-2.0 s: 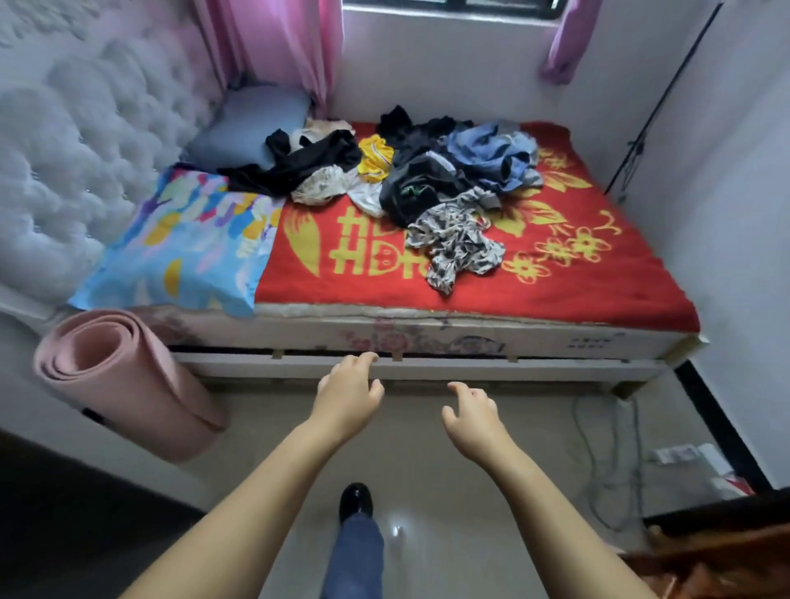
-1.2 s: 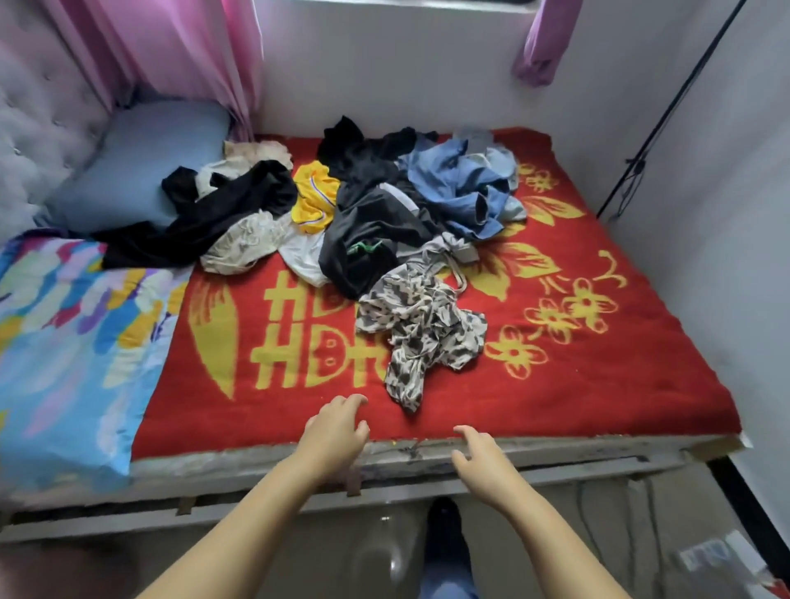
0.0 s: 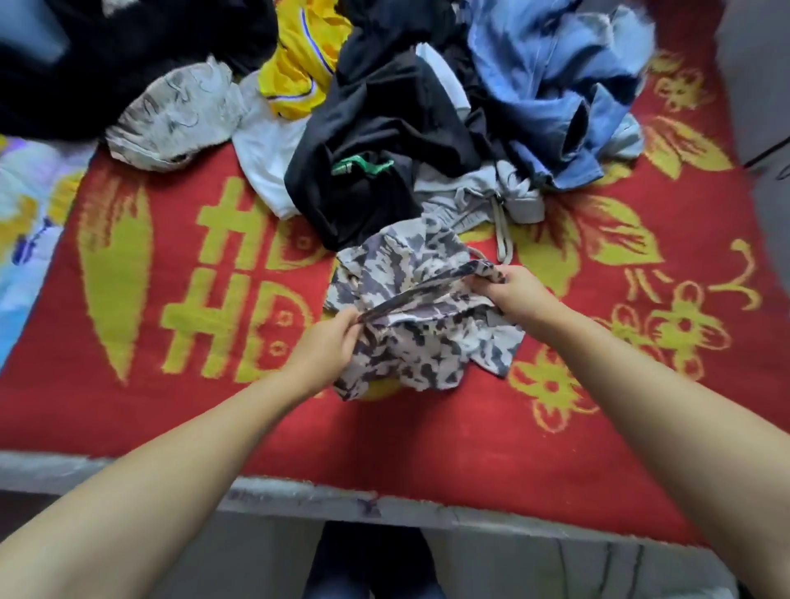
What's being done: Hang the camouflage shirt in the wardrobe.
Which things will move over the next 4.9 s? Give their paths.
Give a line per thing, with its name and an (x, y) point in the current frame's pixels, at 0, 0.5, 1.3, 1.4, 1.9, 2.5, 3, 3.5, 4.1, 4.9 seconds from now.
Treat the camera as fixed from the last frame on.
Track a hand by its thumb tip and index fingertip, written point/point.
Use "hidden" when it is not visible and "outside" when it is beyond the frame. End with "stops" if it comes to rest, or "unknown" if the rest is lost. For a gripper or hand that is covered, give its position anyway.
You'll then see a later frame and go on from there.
camouflage shirt: (420, 309) (240, 222) hidden hidden hidden hidden hidden hidden hidden hidden

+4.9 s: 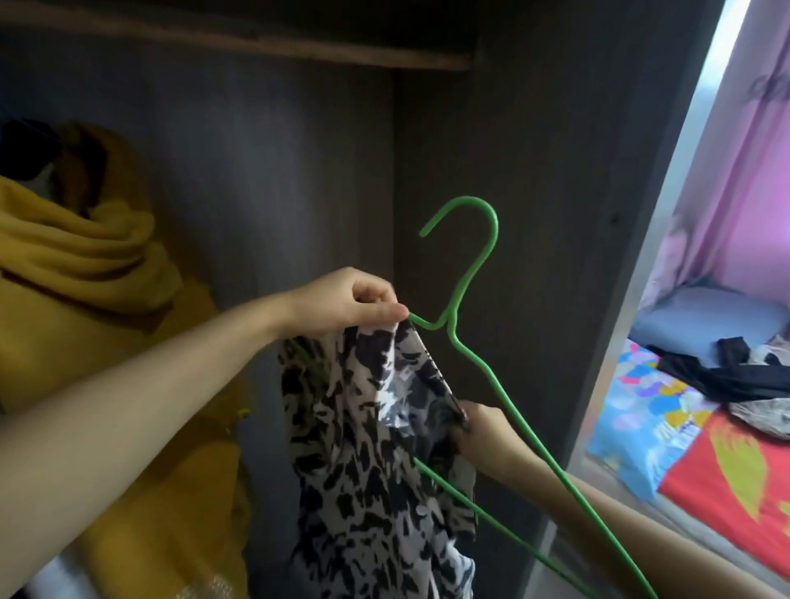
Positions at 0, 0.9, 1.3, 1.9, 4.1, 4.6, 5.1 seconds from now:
camouflage shirt: (377, 463) (373, 450) (370, 451) (428, 393) (168, 328) (145, 319) hidden
green wire hanger: (451, 352) (389, 320) (391, 324) (395, 220) (49, 122) (59, 155) hidden
left hand: (417, 311)/(396, 328) (352, 320)/(338, 323) (346, 324)/(344, 321) (284, 318)/(295, 336) (70, 352)/(40, 264) (327, 370)/(344, 346) (641, 570)/(643, 545)
right hand: (453, 426)/(448, 435) (525, 417)/(524, 424) (465, 374)/(442, 342) (476, 255)/(478, 271) (53, 185)/(69, 159) (417, 380)/(427, 333) outside

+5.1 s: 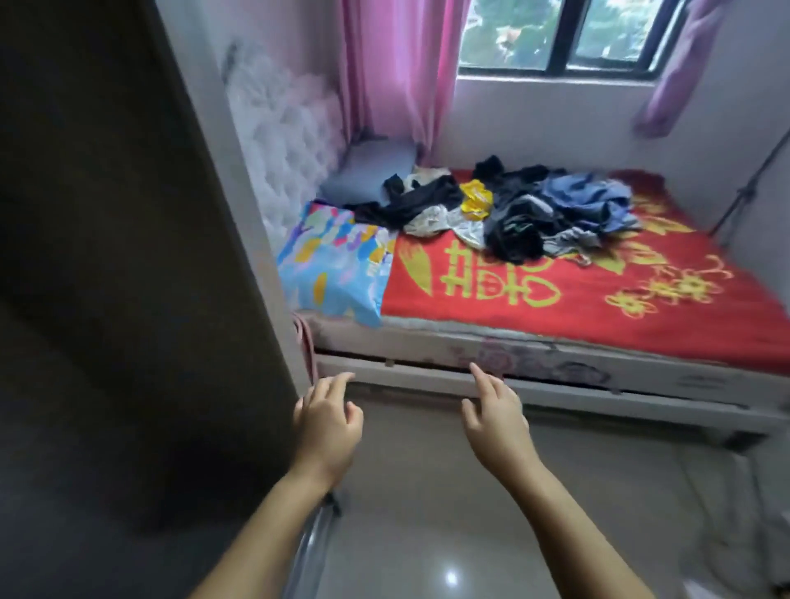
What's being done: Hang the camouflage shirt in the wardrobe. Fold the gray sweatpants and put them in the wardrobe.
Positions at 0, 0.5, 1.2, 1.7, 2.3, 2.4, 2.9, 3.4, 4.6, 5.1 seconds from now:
gray sweatpants: (570, 243) (570, 243) (570, 243) (570, 243) (570, 243) (570, 243) (567, 244) (602, 215) (639, 183) (560, 155)
left hand: (350, 403)/(351, 380) (547, 377)/(533, 354) (591, 256)/(575, 253) (577, 243)/(567, 241) (562, 268)/(562, 259) (557, 258)/(556, 247) (560, 258)/(553, 263) (570, 235)/(572, 235) (637, 147)/(612, 162) (529, 77)/(533, 87)
right hand: (465, 398)/(474, 360) (629, 400)/(630, 374) (640, 286)/(639, 274) (625, 258)/(620, 251) (605, 253)/(597, 238) (600, 249)/(592, 235) (586, 253)/(583, 254) (643, 222)/(635, 224) (698, 147)/(691, 153) (587, 82)/(578, 87)

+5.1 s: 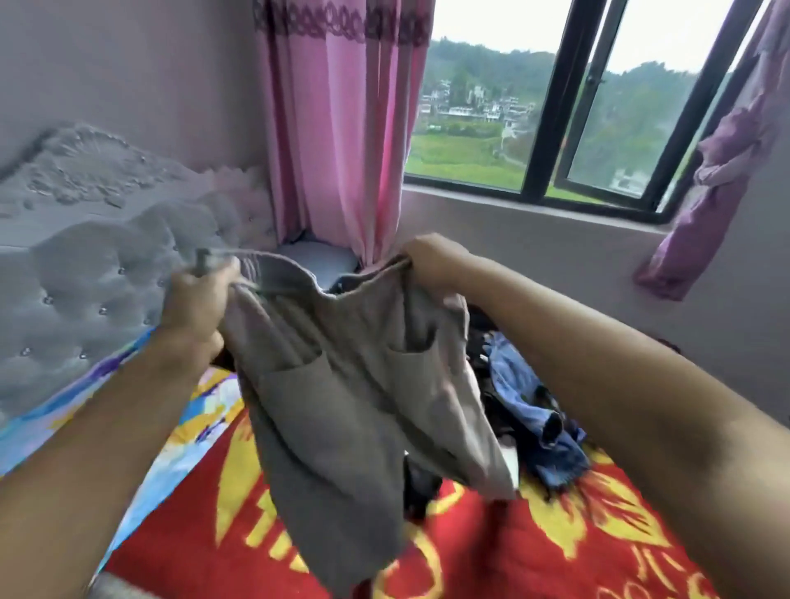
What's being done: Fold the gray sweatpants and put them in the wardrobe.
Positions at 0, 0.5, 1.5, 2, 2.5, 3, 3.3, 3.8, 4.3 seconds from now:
gray sweatpants: (358, 395) (179, 239) (448, 549) (451, 554) (499, 588) (470, 575) (455, 566) (439, 565) (453, 581)
left hand: (238, 260)/(245, 282) (287, 194)/(298, 178) (484, 576)/(483, 574) outside/(524, 596) outside outside (293, 497)/(290, 488) (260, 558)/(247, 564) (356, 454)/(367, 442)
right hand: (416, 268)/(408, 269) (383, 181)/(356, 170) (617, 593)/outside outside outside (406, 590)/(399, 572) (400, 578)/(396, 565) outside (451, 502)/(448, 475)

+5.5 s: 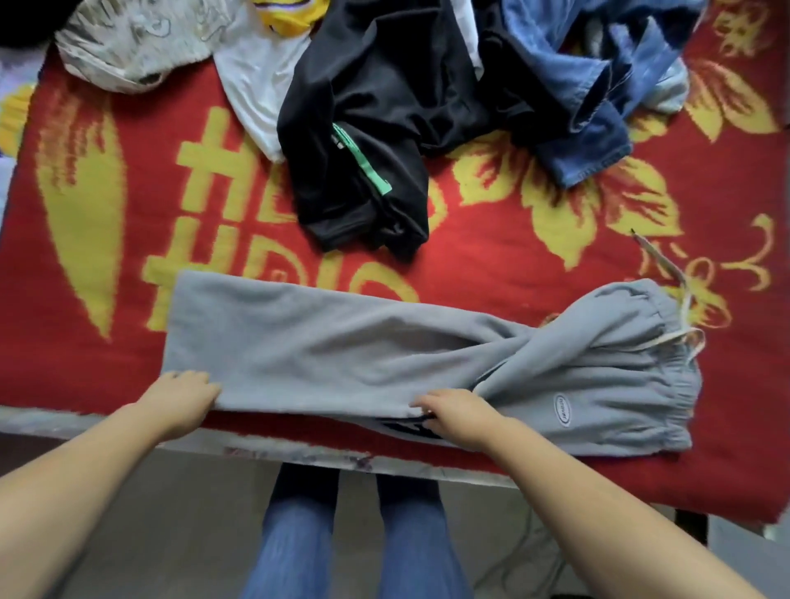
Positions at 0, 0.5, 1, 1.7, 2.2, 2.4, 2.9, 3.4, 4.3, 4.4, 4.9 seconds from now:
gray sweatpants: (432, 364) (444, 367) (493, 381) (470, 377) (483, 378) (490, 376) (441, 371) (397, 368) (384, 368) (370, 364) (319, 346)
left hand: (207, 396)/(213, 393) (551, 341)/(531, 333) (548, 431)/(568, 414) (569, 397)/(569, 371) (532, 350)/(547, 324) (566, 341)/(569, 318) (500, 350)/(496, 343) (480, 353)/(426, 333) (446, 344)/(460, 347) (399, 336)/(436, 346) (356, 377)/(325, 323)
right hand: (427, 415)/(413, 399) (635, 293)/(609, 274) (713, 371)/(698, 371) (672, 398)/(670, 394) (680, 400)/(676, 383) (698, 388)/(693, 372) (490, 414)/(483, 376) (544, 393)/(546, 380) (498, 361)/(506, 337) (431, 356)/(438, 326) (357, 333)/(353, 295)

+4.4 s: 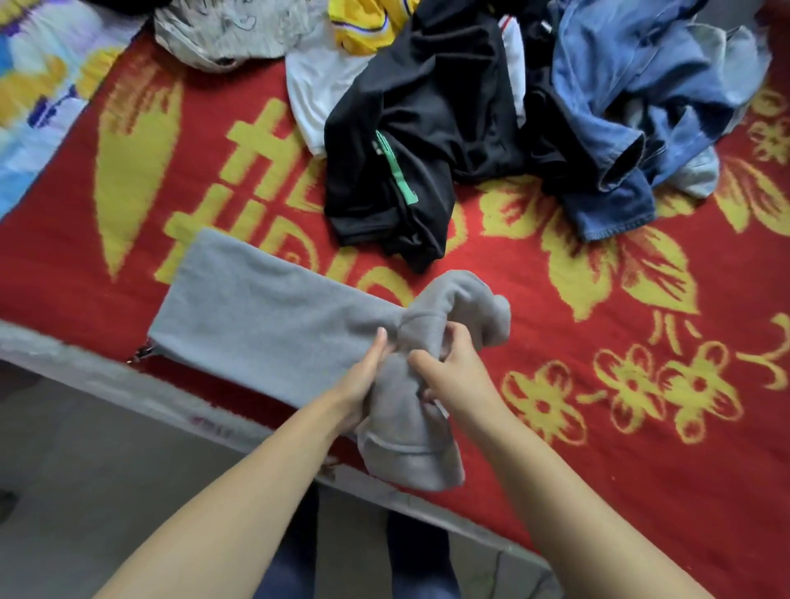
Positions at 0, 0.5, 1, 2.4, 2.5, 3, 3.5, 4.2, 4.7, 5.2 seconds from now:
gray sweatpants: (352, 352) (306, 327) (308, 331) (207, 291) (198, 298) (176, 287) (186, 294) (185, 277) (112, 298) outside
left hand: (388, 333)/(423, 354) (335, 366)/(317, 307) (329, 377)/(301, 330) (35, 299)/(64, 306) (21, 318)/(51, 321) (108, 315)/(120, 335) (162, 335)/(153, 350) (250, 344)/(189, 303) (22, 337)/(28, 298) outside
right hand: (414, 353)/(428, 328) (347, 322)/(352, 287) (427, 327)/(461, 316) (165, 198)/(210, 202) (158, 197)/(188, 211) (204, 213)/(232, 225) (219, 225)/(235, 227) (245, 293)/(223, 284) (63, 250)/(22, 257) outside

